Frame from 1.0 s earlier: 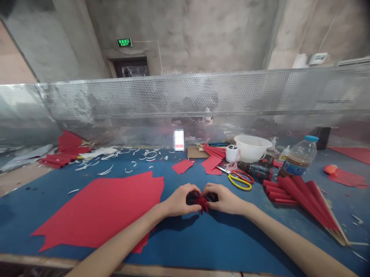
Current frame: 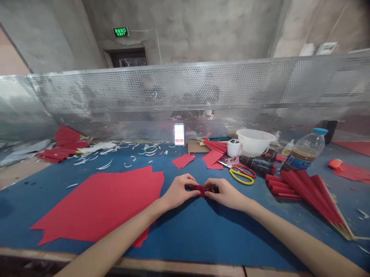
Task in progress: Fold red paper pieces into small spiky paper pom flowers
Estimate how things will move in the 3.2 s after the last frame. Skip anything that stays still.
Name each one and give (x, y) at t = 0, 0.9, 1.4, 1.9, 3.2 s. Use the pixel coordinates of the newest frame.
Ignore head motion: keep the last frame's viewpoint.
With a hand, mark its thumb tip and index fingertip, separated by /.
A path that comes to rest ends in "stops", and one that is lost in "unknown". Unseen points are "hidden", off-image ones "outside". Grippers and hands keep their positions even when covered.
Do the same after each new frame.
spiky red paper pom flower: (200, 190) (198, 188) (180, 175) (177, 172) (176, 173)
small red paper square: (213, 158) (213, 158) (213, 158) (209, 160) (202, 189)
left hand: (201, 193)/(201, 189) (201, 193)/(203, 184) (184, 179)/(187, 172) (181, 176)/(184, 169) (182, 171)/(181, 165)
right hand: (206, 193)/(204, 192) (204, 190)/(202, 187) (215, 179)/(212, 174) (207, 165)/(209, 158) (203, 183)/(202, 184)

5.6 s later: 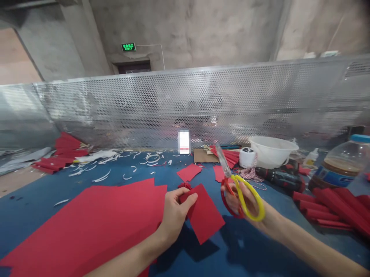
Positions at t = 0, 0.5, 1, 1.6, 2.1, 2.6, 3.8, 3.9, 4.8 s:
small red paper square: (202, 213) (198, 213) (200, 217) (203, 219) (203, 219) (203, 218) (199, 203) (201, 203) (220, 199)
scissors with red and yellow handles: (234, 183) (231, 198) (228, 217) (226, 217) (224, 217) (224, 217) (249, 175) stops
left hand: (198, 194)/(195, 201) (191, 189)/(188, 197) (193, 194)/(195, 207) (196, 197)/(194, 218) (195, 196)/(193, 217) (196, 195)/(196, 214) (196, 189)/(194, 200) (197, 190)/(195, 199) (211, 192)/(212, 198)

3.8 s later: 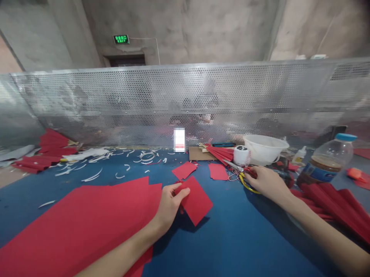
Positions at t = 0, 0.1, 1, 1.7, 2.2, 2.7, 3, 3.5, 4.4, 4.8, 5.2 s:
small red paper square: (195, 201) (196, 201) (215, 197) (208, 188) (215, 199) (215, 196) (213, 198) (216, 199) (217, 203) stops
left hand: (192, 187)/(189, 198) (193, 188)/(190, 197) (207, 190)/(208, 195) (202, 184)/(201, 186) (209, 196)/(208, 203) (214, 201)/(219, 205) (211, 199)/(219, 201) (215, 195)/(217, 199) (213, 195)/(212, 190) (213, 195)/(210, 190) (213, 194)/(213, 196)
right hand: (246, 173)/(251, 177) (245, 173)/(250, 175) (218, 190)/(213, 194) (219, 194)/(214, 194) (220, 195)/(222, 198) (218, 206)/(217, 197) (219, 197)/(219, 194) (218, 193)/(214, 191) (217, 194)/(217, 203) stops

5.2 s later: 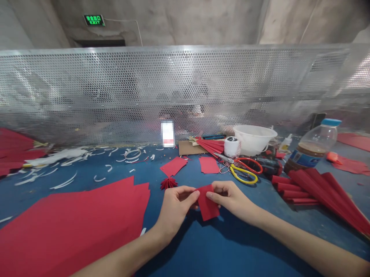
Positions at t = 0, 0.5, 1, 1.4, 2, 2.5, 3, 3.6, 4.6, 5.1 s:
small red paper square: (208, 202) (208, 203) (207, 205) (207, 205) (205, 201) (201, 195) (200, 191) (200, 192) (211, 208) (211, 210)
left hand: (202, 192)/(202, 194) (202, 192)/(203, 195) (201, 192)/(202, 195) (201, 191)/(202, 195) (198, 188)/(198, 192) (195, 185)/(194, 188) (193, 183)/(193, 186) (193, 184)/(193, 187) (202, 194)/(203, 199) (203, 196)/(204, 200)
right hand: (207, 193)/(208, 201) (208, 194)/(208, 202) (208, 189)/(211, 203) (208, 188)/(212, 202) (206, 193)/(213, 207) (206, 193)/(210, 207) (205, 193)/(207, 201) (208, 193)/(210, 205) (210, 188)/(214, 203) (211, 188)/(211, 200)

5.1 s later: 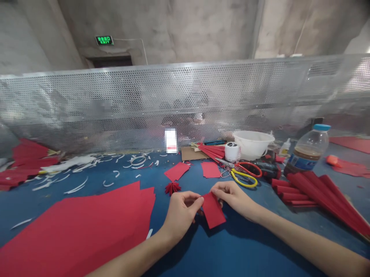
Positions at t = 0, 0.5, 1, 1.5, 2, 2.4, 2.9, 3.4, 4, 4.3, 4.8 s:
small red paper square: (213, 210) (209, 208) (206, 199) (208, 194) (205, 193) (204, 192) (201, 188) (205, 200) (203, 192) (204, 200) (208, 198)
left hand: (205, 197)/(206, 202) (202, 194)/(202, 198) (204, 194)/(205, 197) (205, 194)/(207, 199) (204, 193)/(206, 201) (204, 192)/(205, 200) (201, 190)/(198, 200) (210, 198)/(204, 207) (202, 195)/(201, 193) (202, 193)/(195, 183) (204, 194)/(201, 189)
right hand: (212, 189)/(213, 201) (210, 193)/(213, 202) (210, 191)/(214, 199) (210, 195)/(215, 208) (210, 197)/(213, 209) (210, 200)/(217, 214) (211, 191)/(211, 197) (203, 207)/(202, 183) (210, 191)/(208, 178) (213, 191)/(209, 182) (206, 206)/(204, 193)

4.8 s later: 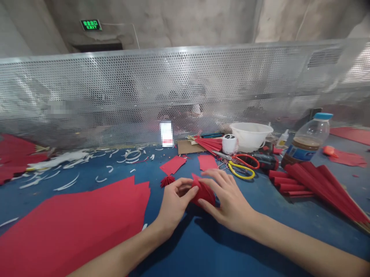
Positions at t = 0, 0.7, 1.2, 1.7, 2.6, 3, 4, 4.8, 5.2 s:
small red paper square: (203, 192) (205, 201) (206, 201) (205, 200) (203, 198) (200, 194) (203, 195) (207, 202) (206, 202)
left hand: (199, 188)/(196, 183) (199, 190)/(199, 186) (200, 190)/(199, 183) (202, 192)/(200, 183) (198, 188)/(197, 182) (194, 185)/(193, 180) (200, 189)/(203, 196) (205, 195)/(205, 206) (205, 195)/(205, 205)
right hand: (201, 200)/(199, 187) (204, 191)/(203, 199) (205, 186)/(205, 197) (206, 185)/(205, 196) (205, 187)/(206, 199) (203, 187)/(213, 203) (206, 186)/(210, 202) (207, 183)/(208, 194) (206, 182)/(209, 193)

